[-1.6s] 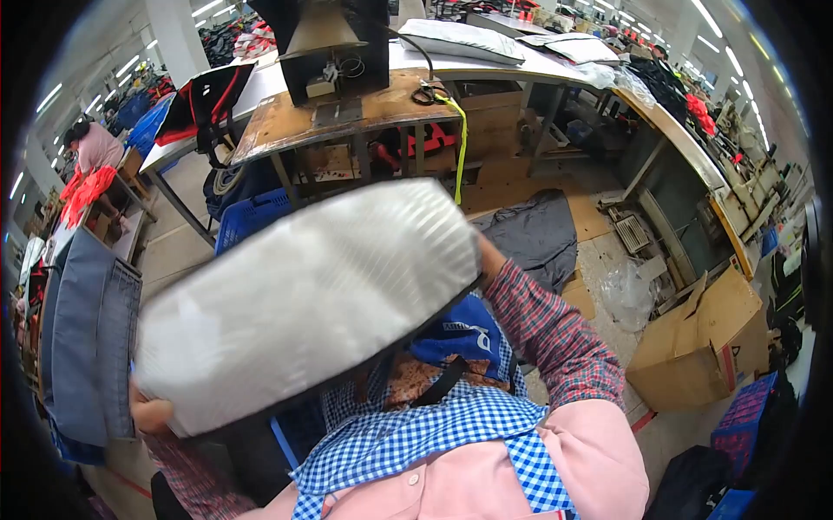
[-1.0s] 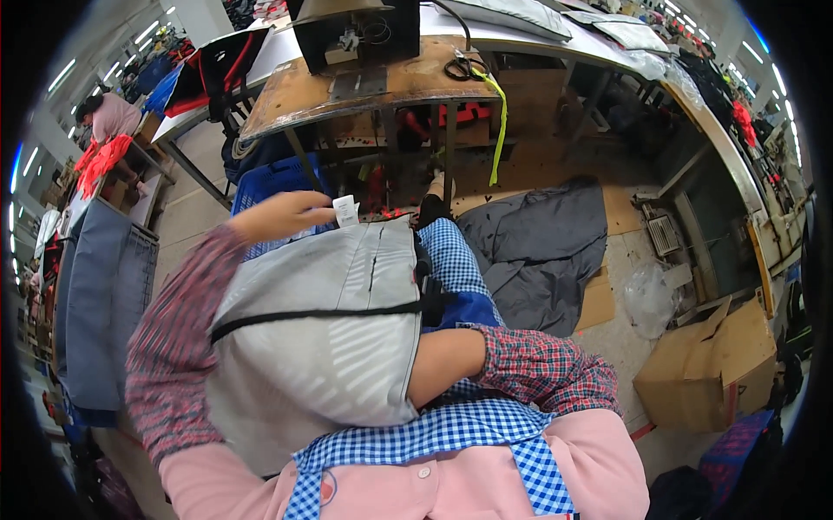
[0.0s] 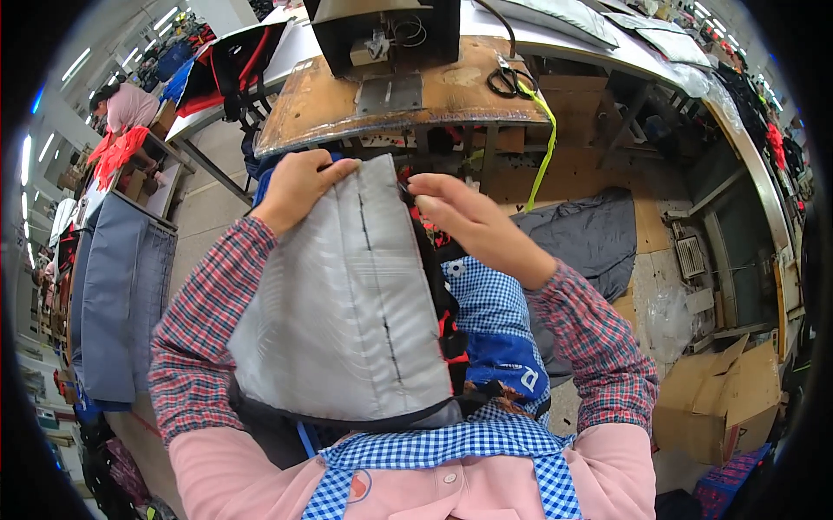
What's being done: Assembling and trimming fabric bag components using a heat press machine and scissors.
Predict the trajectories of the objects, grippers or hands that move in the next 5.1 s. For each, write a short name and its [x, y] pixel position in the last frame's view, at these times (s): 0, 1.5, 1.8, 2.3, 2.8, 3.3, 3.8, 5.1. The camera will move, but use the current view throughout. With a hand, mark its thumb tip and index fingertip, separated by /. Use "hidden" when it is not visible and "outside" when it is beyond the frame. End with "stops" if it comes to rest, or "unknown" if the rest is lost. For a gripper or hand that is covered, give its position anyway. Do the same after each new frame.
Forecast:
silver-lined red and black fabric bag: [345, 299] [358, 202] [358, 201] [364, 209] [323, 322] [244, 314] [323, 269] [352, 200]
left hand: [351, 163]/[323, 176] [349, 75]/[331, 93] [349, 74]/[331, 92] [340, 82]/[321, 101] [299, 210]/[297, 192] [101, 302]/[81, 299] [298, 131]/[281, 154] [354, 72]/[344, 82]
right hand: [428, 199]/[415, 184] [382, 59]/[381, 69] [381, 60]/[381, 69] [397, 75]/[403, 85] [314, 279]/[312, 266] [195, 245]/[214, 230] [487, 108]/[491, 100] [388, 57]/[386, 68]

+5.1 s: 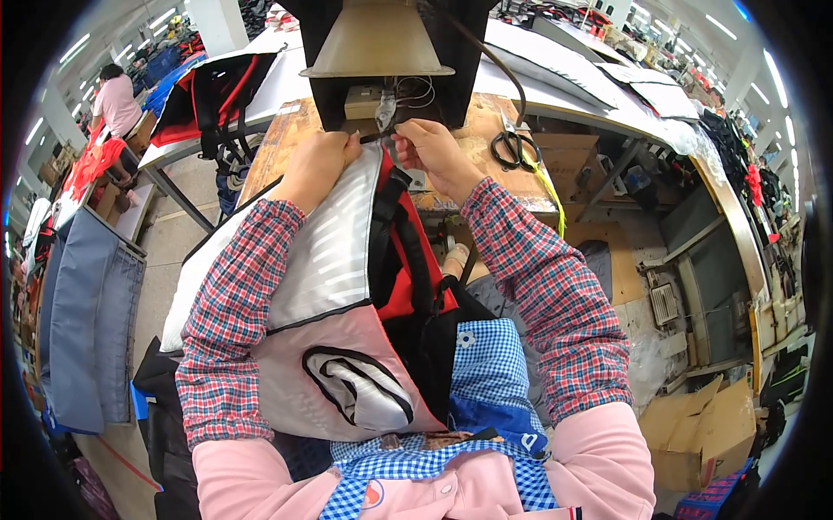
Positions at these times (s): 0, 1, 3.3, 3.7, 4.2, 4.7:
silver-lined red and black fabric bag: [349, 292] [311, 328] hidden [306, 406] [351, 320] [352, 300]
left hand: [358, 140]/[344, 147] [222, 147]/[228, 141] unknown
right hand: [399, 126]/[395, 140] [432, 314]/[418, 252] [308, 480]/[282, 465] [355, 308]/[340, 263] [401, 158]/[394, 164] [395, 137]/[397, 151]

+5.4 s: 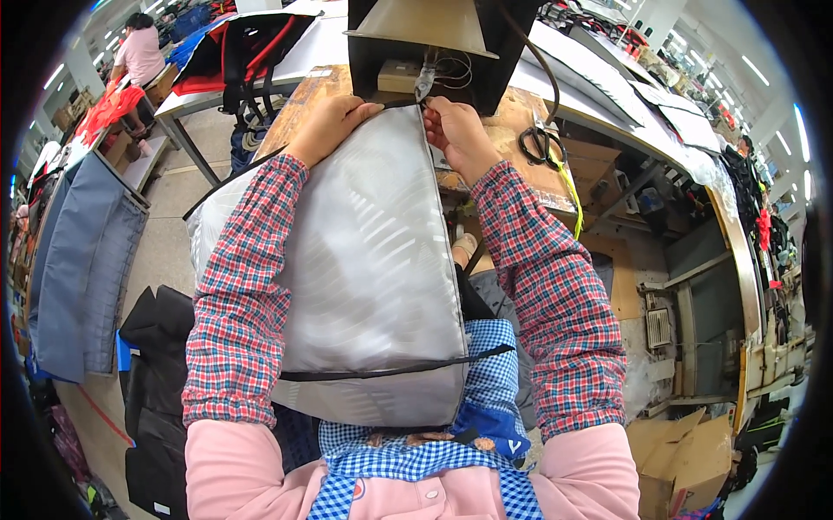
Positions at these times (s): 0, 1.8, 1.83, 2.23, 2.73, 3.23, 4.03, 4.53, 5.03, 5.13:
silver-lined red and black fabric bag: [364, 266] [365, 267] [369, 264] [355, 274] [290, 421] [284, 409] [351, 283] [358, 263] stops
left hand: [378, 108]/[368, 112] [370, 103]/[358, 109] [371, 102]/[359, 108] [366, 112]/[358, 115] [166, 401]/[197, 340] [157, 326]/[121, 302] [361, 144]/[334, 154] [364, 117]/[340, 126] stops
right hand: [427, 100]/[425, 108] [448, 85]/[447, 94] [458, 83]/[456, 91] [481, 202]/[481, 178] [259, 358]/[254, 341] [238, 308]/[244, 279] [429, 125]/[427, 137] [432, 101]/[431, 114] [433, 95]/[431, 107] [437, 94]/[435, 106]

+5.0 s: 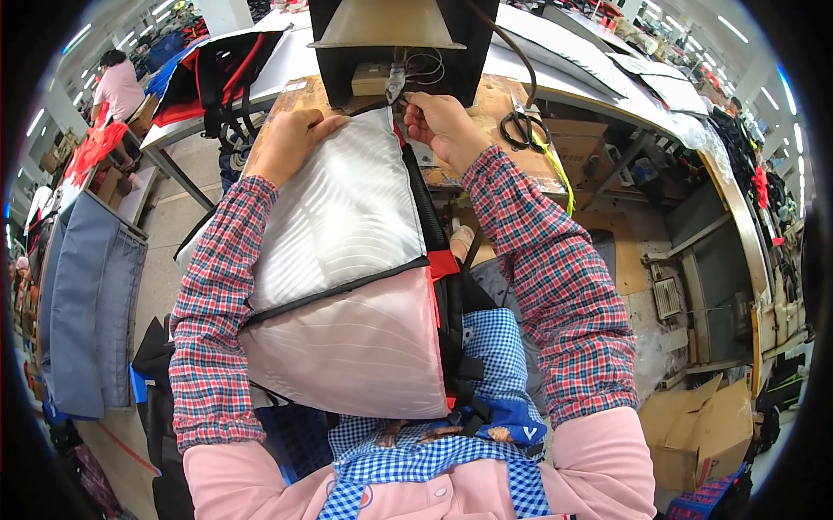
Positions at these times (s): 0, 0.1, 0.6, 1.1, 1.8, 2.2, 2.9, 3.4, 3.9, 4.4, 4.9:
silver-lined red and black fabric bag: [354, 270] [354, 269] [355, 273] [345, 296] [340, 287] [337, 305] [321, 335] [317, 335] [334, 283] [339, 248] [346, 238]
black-handled scissors with neon yellow strap: [523, 126] [523, 126] [523, 126] [523, 126] [523, 126] [525, 122] [373, 226] [386, 237] [517, 128] [524, 139] [524, 139]
left hand: [340, 121]/[318, 130] [341, 121]/[319, 130] [337, 124]/[315, 134] [306, 148]/[280, 168] [294, 137]/[271, 155] [252, 163]/[238, 183] [226, 209]/[214, 226] [242, 208]/[229, 224] [271, 133]/[250, 152] [302, 86]/[278, 102] [312, 78]/[285, 96]
right hand: [408, 94]/[407, 106] [411, 93]/[410, 104] [517, 168]/[522, 180] [391, 172]/[392, 165] [471, 134]/[474, 132] [512, 124]/[529, 116] [366, 262]/[379, 215] [379, 254]/[389, 226] [515, 128]/[525, 119] [406, 173]/[414, 173] [416, 165]/[422, 170]

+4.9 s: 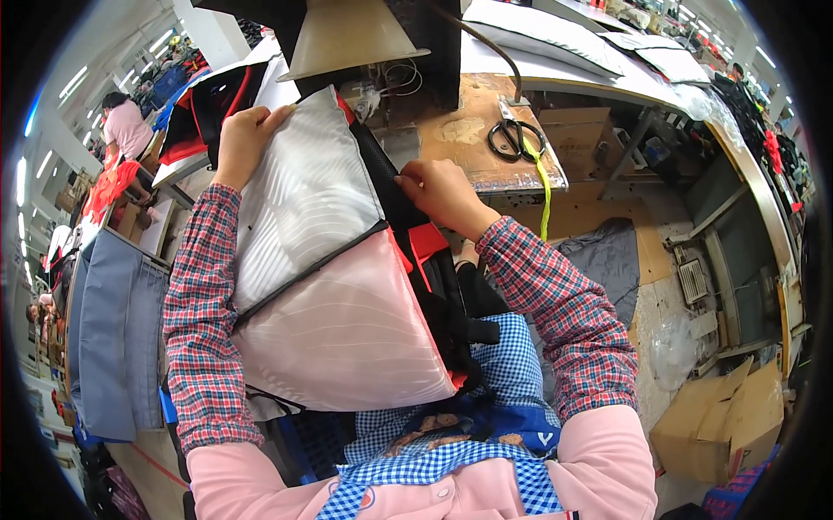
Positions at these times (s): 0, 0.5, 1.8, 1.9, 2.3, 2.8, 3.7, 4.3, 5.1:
silver-lined red and black fabric bag: [345, 257] [343, 262] [224, 48] [233, 38] [286, 36] stops
left hand: [288, 109]/[267, 129] [290, 120]/[275, 137] [60, 194]/[58, 180] [76, 231]/[71, 217] [358, 415]/[346, 407] [323, 387]/[320, 390] [378, 452]/[384, 451] [387, 432]/[395, 430] [380, 478]/[367, 470]
right hand: [399, 179]/[408, 182] [406, 194]/[415, 194] [156, 151]/[166, 151] [167, 166]/[176, 167] [416, 323]/[417, 295] [493, 333]/[503, 330] [508, 249]/[505, 238] [558, 370]/[557, 366] [512, 378]/[521, 362]

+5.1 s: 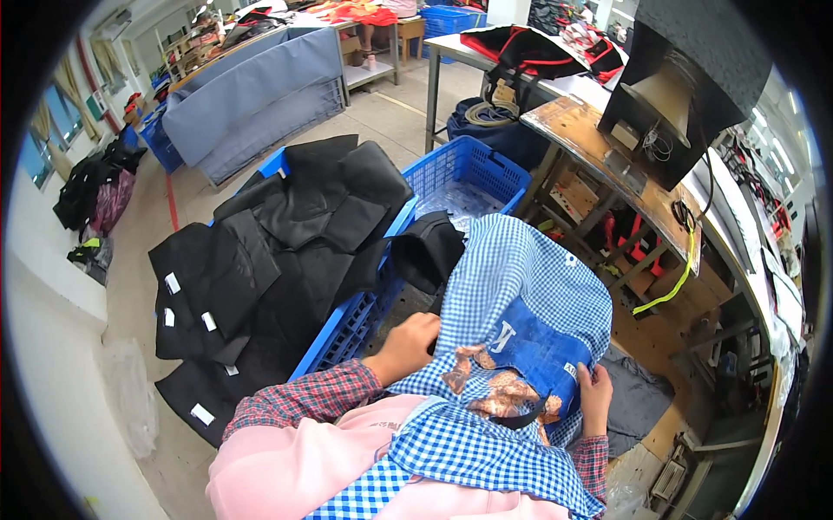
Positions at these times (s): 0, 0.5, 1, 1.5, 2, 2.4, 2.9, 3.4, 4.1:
black sewn fabric bag shell: [312, 279] [312, 279] [312, 279] [312, 279] [312, 279] [315, 279] [362, 244] [440, 262] [432, 213]
left hand: [445, 345]/[446, 328] [441, 370]/[457, 355] [436, 281]/[450, 290] [457, 244]/[465, 245] [314, 272]/[302, 271] [310, 269]/[299, 280] [584, 241]/[551, 219] [491, 271]/[483, 244] [328, 348]/[321, 345]
right hand: [581, 371]/[590, 370] [560, 379]/[592, 374] [565, 375]/[575, 383] [570, 375]/[566, 378] [634, 316]/[635, 323] [608, 305]/[610, 305] [574, 290]/[590, 248] [603, 232]/[603, 223] [540, 211]/[539, 208]

